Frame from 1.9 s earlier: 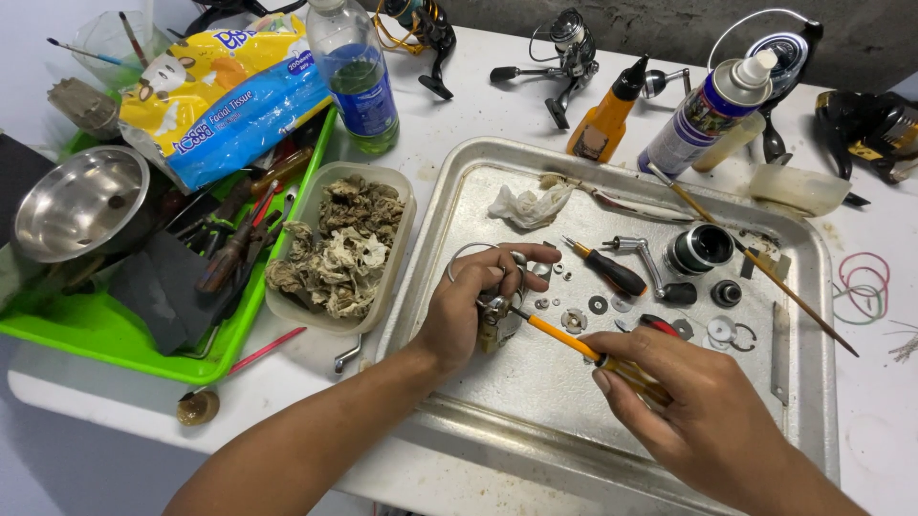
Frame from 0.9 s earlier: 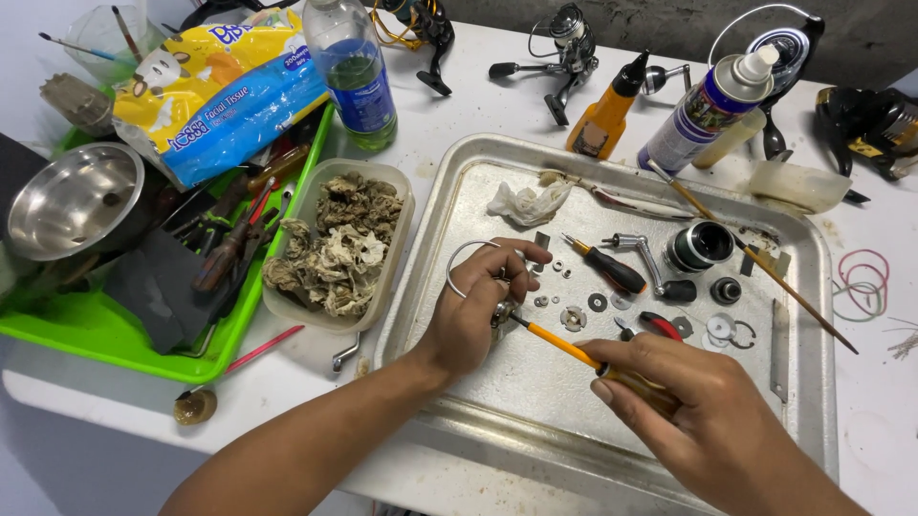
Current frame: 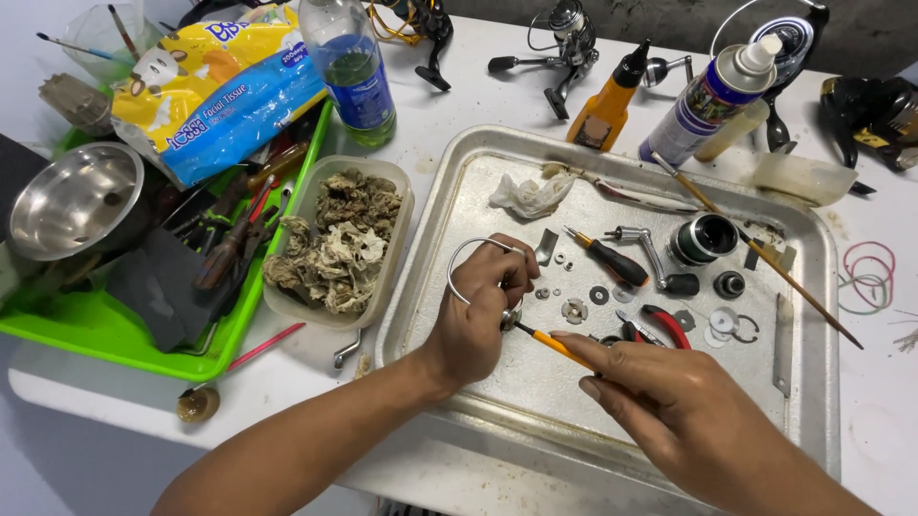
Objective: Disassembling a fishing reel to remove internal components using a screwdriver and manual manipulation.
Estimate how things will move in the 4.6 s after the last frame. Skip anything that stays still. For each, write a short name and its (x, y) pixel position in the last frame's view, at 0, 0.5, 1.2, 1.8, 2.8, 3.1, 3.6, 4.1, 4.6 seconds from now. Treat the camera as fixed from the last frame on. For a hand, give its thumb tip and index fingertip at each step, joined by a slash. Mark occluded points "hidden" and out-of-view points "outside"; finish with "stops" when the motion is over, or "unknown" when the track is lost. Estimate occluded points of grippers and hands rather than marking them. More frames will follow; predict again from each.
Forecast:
silver and gold fishing reel body with wire bail: (508, 307) (508, 310) (509, 311) (510, 312) (510, 313) (511, 314) (512, 314) (515, 311) (526, 317)
screwdriver with orange shaft and yellow handle: (585, 361) (566, 355) (562, 354) (561, 354) (559, 351) (560, 350) (568, 353) (586, 357) (649, 313)
left hand: (498, 290)/(501, 311) (495, 293)/(499, 315) (494, 293)/(500, 312) (495, 295)/(501, 314) (495, 295)/(501, 314) (497, 294)/(500, 315) (496, 294)/(500, 315) (502, 288)/(504, 310) (548, 281)/(540, 268)
right hand: (586, 391)/(553, 328) (583, 395)/(553, 335) (585, 388)/(556, 337) (589, 383)/(560, 337) (597, 372)/(562, 336) (590, 379)/(561, 334) (584, 389)/(558, 338) (583, 382)/(575, 377) (611, 331)/(597, 312)

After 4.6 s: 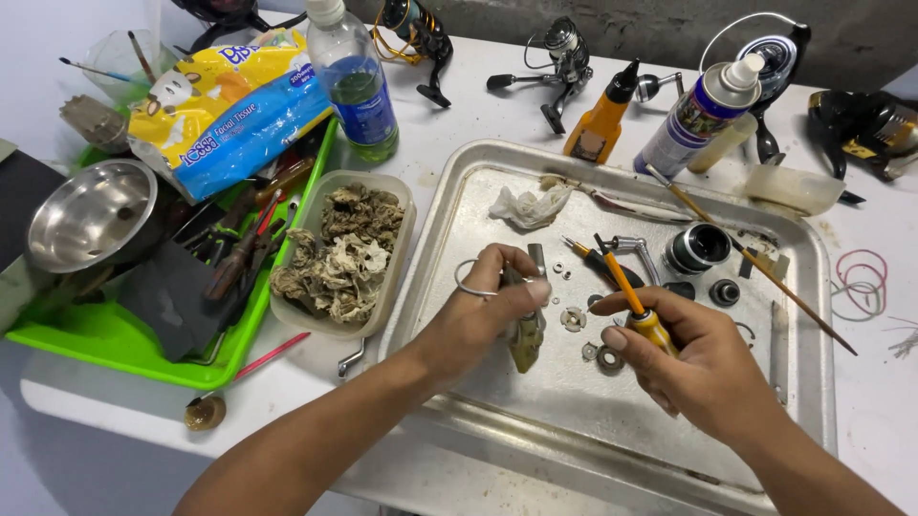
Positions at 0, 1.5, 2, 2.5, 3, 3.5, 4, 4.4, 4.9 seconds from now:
silver and gold fishing reel body with wire bail: (524, 322) (541, 343) (550, 337) (553, 350) (552, 369) (550, 370) (553, 366) (547, 337) (559, 336)
screwdriver with orange shaft and yellow handle: (643, 318) (636, 326) (644, 326) (638, 333) (631, 337) (628, 337) (635, 339) (641, 339) (646, 347)
left hand: (544, 287)/(537, 276) (597, 362)/(572, 328) (595, 356)/(581, 301) (577, 338)/(579, 328) (553, 311)/(581, 330) (552, 314)/(578, 337) (557, 321)/(567, 346) (576, 356)/(575, 325) (561, 346)/(590, 313)
right hand: (606, 336)/(593, 318) (605, 347)/(591, 319) (609, 348)/(603, 323) (605, 348)/(595, 330) (600, 355)/(587, 339) (601, 353)/(589, 340) (607, 359)/(591, 341) (607, 359)/(594, 336) (606, 367)/(595, 339)

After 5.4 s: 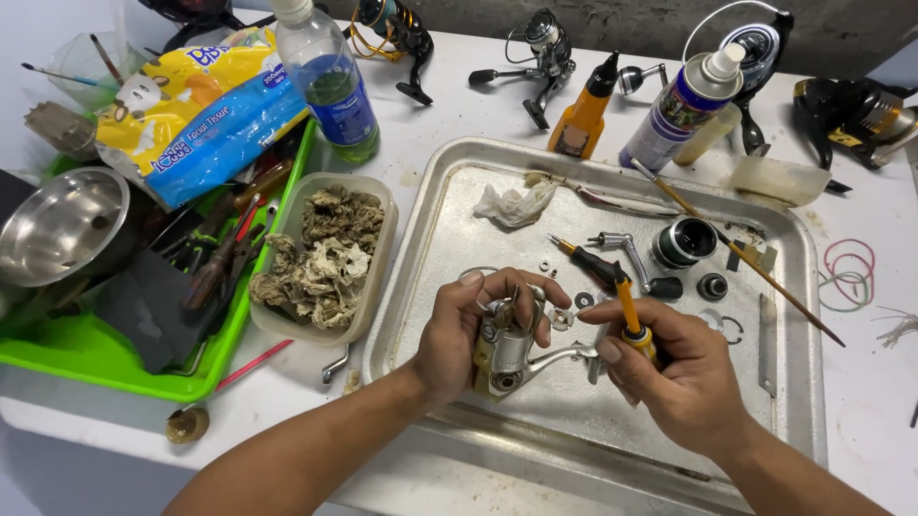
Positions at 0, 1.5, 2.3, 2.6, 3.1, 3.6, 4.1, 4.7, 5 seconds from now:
silver and gold fishing reel body with wire bail: (508, 351) (535, 340) (542, 342) (528, 336) (526, 344) (528, 347) (530, 353) (535, 358) (537, 358)
screwdriver with orange shaft and yellow handle: (635, 333) (620, 285) (595, 302) (620, 303) (628, 336) (626, 338) (632, 347) (632, 354) (629, 353)
left hand: (482, 278)/(525, 324) (490, 267)/(571, 292) (557, 343)/(568, 306) (568, 361)/(543, 334) (574, 369)/(538, 334) (569, 375)/(540, 330) (562, 386)/(560, 337) (563, 395)/(562, 352) (563, 392)/(560, 355)
right hand: (605, 347)/(587, 316) (606, 289)/(597, 309) (583, 308)/(571, 314) (588, 316)/(580, 309) (594, 359)/(574, 333) (591, 363)/(575, 340) (593, 373)/(591, 350) (591, 380)/(595, 355) (590, 380)/(592, 358)

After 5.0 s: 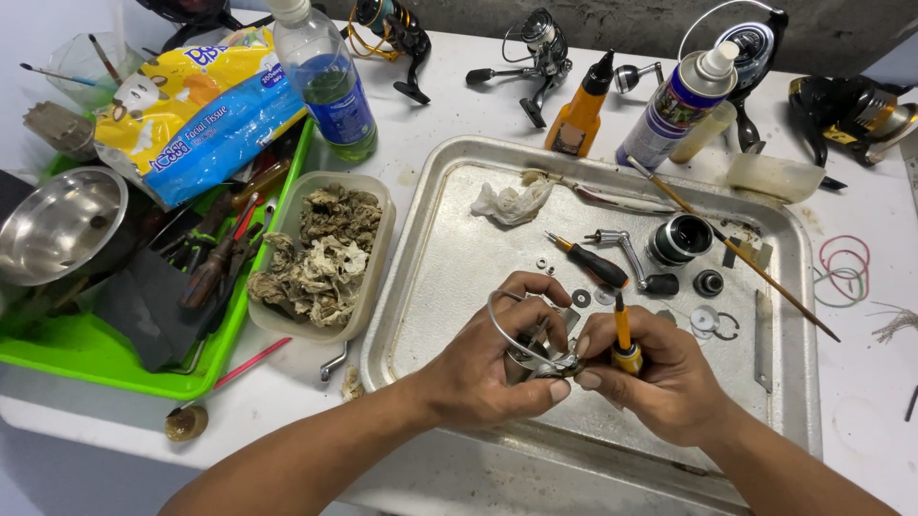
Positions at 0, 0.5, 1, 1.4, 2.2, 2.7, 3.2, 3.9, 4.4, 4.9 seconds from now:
silver and gold fishing reel body with wire bail: (534, 355) (530, 355) (525, 339) (503, 357) (488, 354) (504, 357) (507, 328) (505, 352) (508, 334) (505, 299)
screwdriver with orange shaft and yellow handle: (625, 350) (613, 342) (622, 328) (629, 321) (637, 313) (634, 308) (632, 302) (610, 307) (620, 295) (649, 279)
left hand: (560, 388)/(557, 352) (558, 388)/(555, 349) (552, 369)/(542, 340) (505, 333)/(560, 303) (477, 321)/(499, 321) (516, 342)/(556, 301) (536, 359)/(512, 327) (497, 347)/(516, 302) (514, 348)/(533, 279) (549, 335)/(537, 277)
right hand: (586, 377)/(589, 355) (583, 373)/(582, 349) (589, 361)/(584, 331) (602, 345)/(592, 321) (609, 330)/(598, 310) (611, 322)/(596, 304) (606, 316)/(593, 300) (580, 316)/(583, 292) (602, 298)/(586, 317) (633, 287)/(620, 260)

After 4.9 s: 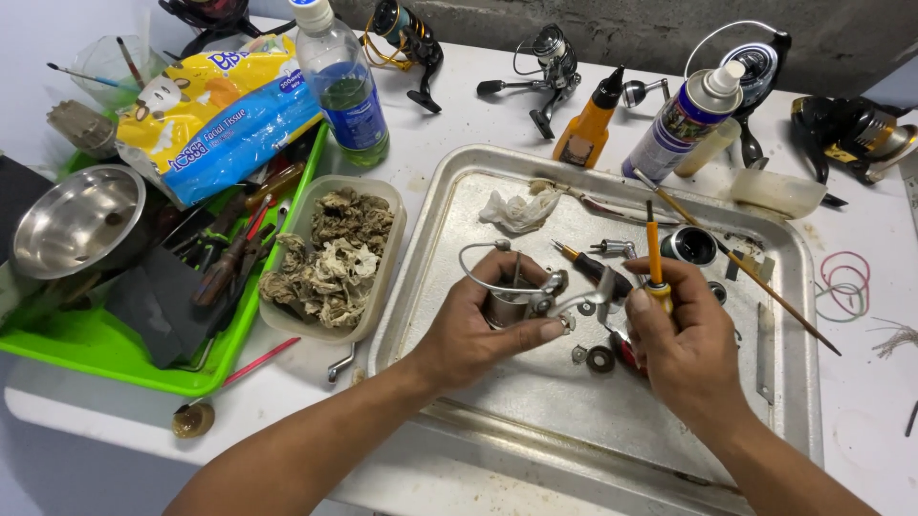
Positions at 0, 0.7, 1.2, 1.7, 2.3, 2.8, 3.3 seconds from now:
silver and gold fishing reel body with wire bail: (516, 304) (484, 276) (490, 284) (494, 283) (495, 287) (498, 287) (498, 279)
screwdriver with orange shaft and yellow handle: (657, 288) (599, 350) (598, 359) (600, 355) (598, 355) (586, 331) (611, 328)
left hand: (559, 339)/(548, 283) (520, 289)/(501, 256) (525, 299)/(506, 259) (522, 293)/(510, 260) (517, 297)/(512, 268) (519, 297)/(513, 270) (535, 293)/(509, 261)
right hand: (641, 296)/(628, 269) (597, 358)/(561, 346) (604, 357)/(551, 360) (600, 358)/(553, 350) (591, 362)/(557, 350) (594, 361)/(587, 323) (632, 348)/(603, 316)

